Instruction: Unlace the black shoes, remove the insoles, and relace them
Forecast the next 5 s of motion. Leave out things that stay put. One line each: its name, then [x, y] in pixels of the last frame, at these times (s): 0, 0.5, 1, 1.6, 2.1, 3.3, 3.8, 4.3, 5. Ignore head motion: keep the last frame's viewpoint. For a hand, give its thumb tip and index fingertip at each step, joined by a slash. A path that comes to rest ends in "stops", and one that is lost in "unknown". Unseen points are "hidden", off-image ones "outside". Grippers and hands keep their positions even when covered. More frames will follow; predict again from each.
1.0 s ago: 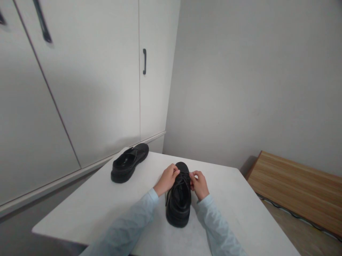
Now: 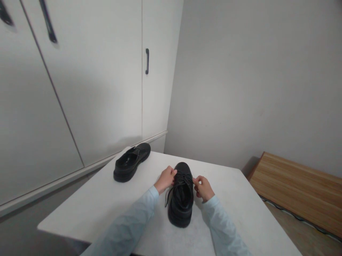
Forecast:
left hand: [177, 169]/[175, 174] [177, 169]/[174, 174] [180, 171]/[178, 171] [185, 178]/[183, 178] [179, 170]/[177, 172] [184, 175]/[182, 177] [180, 171]/[181, 175] [177, 172]/[176, 176] [173, 176]/[171, 179]
right hand: [190, 176]/[196, 182] [191, 178]/[196, 183] [194, 174]/[195, 174] [186, 176]/[188, 180] [189, 174]/[193, 179] [186, 176]/[189, 178] [190, 174]/[194, 182] [191, 176]/[196, 183] [190, 180]/[197, 187]

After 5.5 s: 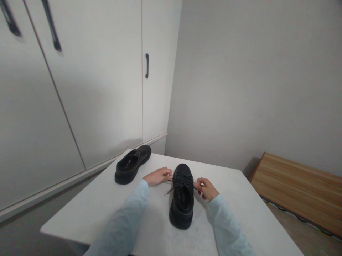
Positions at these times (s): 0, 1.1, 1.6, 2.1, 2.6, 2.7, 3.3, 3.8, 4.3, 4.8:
left hand: [173, 178]/[170, 181] [185, 184]/[183, 179] [181, 188]/[182, 183] [181, 187]/[182, 183] [182, 185]/[181, 183] [182, 184]/[181, 183] [185, 180]/[182, 182] [188, 187]/[186, 185] [184, 183]/[187, 179] [185, 179]/[186, 179]
right hand: [191, 184]/[199, 189] [190, 190]/[185, 178] [189, 191]/[182, 173] [187, 187]/[180, 167] [183, 186]/[180, 178] [183, 186]/[181, 181] [186, 180]/[186, 182] [186, 180]/[187, 182] [188, 178]/[188, 180] [191, 176]/[190, 179]

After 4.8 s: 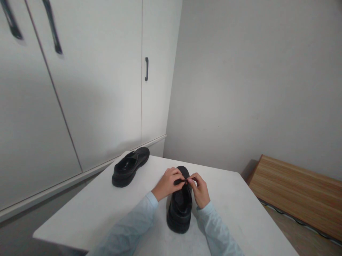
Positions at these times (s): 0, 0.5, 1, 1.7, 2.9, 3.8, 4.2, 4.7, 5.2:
left hand: [183, 182]/[184, 181] [184, 180]/[179, 182] [179, 172]/[173, 178] [171, 162]/[171, 167] [166, 160]/[161, 166] [177, 174]/[173, 174] [182, 183]/[180, 179] [182, 182]/[179, 181] [182, 182]/[179, 182]
right hand: [189, 178]/[188, 182] [190, 177]/[189, 179] [196, 175]/[193, 178] [205, 171]/[202, 178] [203, 173]/[209, 184] [205, 171]/[207, 171] [185, 190]/[190, 188] [187, 186]/[193, 191] [194, 188]/[188, 193]

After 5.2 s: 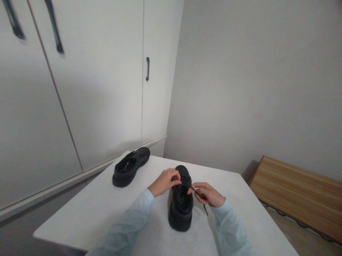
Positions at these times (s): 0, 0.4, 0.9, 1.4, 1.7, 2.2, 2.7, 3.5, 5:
left hand: [182, 183]/[180, 182] [177, 184]/[177, 183] [174, 183]/[178, 183] [177, 178]/[179, 179] [180, 178]/[183, 178] [184, 178]/[183, 180] [185, 182]/[184, 182] [183, 182]/[184, 182] [178, 181]/[179, 182]
right hand: [194, 189]/[189, 194] [189, 184]/[182, 182] [188, 182]/[182, 178] [188, 183]/[182, 179] [188, 182]/[183, 179] [184, 184]/[181, 180] [186, 185]/[181, 180] [186, 181]/[185, 181] [190, 183]/[191, 186]

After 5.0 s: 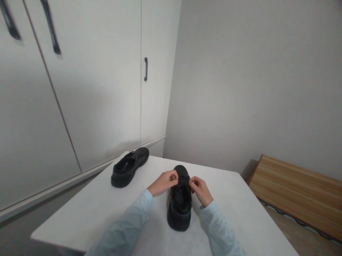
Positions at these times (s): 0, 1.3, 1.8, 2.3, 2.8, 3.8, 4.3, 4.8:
black leather shoe: [180, 200] [180, 200] [180, 200] [180, 200] [180, 200] [180, 198] [181, 197] [192, 186]
black shoelace: [183, 183] [183, 183] [183, 184] [182, 184] [182, 183] [182, 183] [182, 182] [193, 173]
left hand: [177, 181]/[178, 182] [179, 181]/[175, 183] [177, 182]/[173, 185] [175, 184]/[171, 186] [171, 167]/[172, 172] [172, 176]/[172, 177] stops
right hand: [189, 182]/[190, 185] [189, 182]/[193, 188] [189, 184]/[194, 191] [189, 187]/[193, 193] [191, 177]/[193, 180] [176, 207]/[171, 197] [176, 208]/[168, 199] [192, 194]/[184, 188]

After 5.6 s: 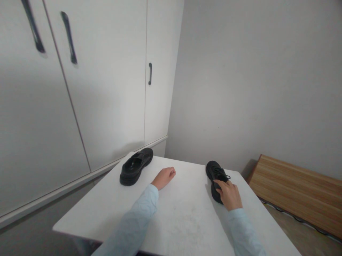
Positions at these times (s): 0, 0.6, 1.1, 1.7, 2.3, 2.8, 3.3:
black leather shoe: [136, 166] [136, 166] [136, 166] [136, 166] [136, 166] [152, 171] [177, 187]
left hand: [174, 174]/[175, 176] [174, 174]/[175, 176] [172, 172]/[174, 174] [158, 174]/[160, 169] [131, 173]/[139, 166] [154, 178]/[159, 176] [182, 199]/[187, 200]
right hand: [219, 189]/[214, 182] [225, 190]/[218, 181] [187, 187]/[182, 187] [185, 192]/[180, 191] [185, 190]/[180, 189] [188, 188]/[184, 186] [197, 181]/[193, 180]

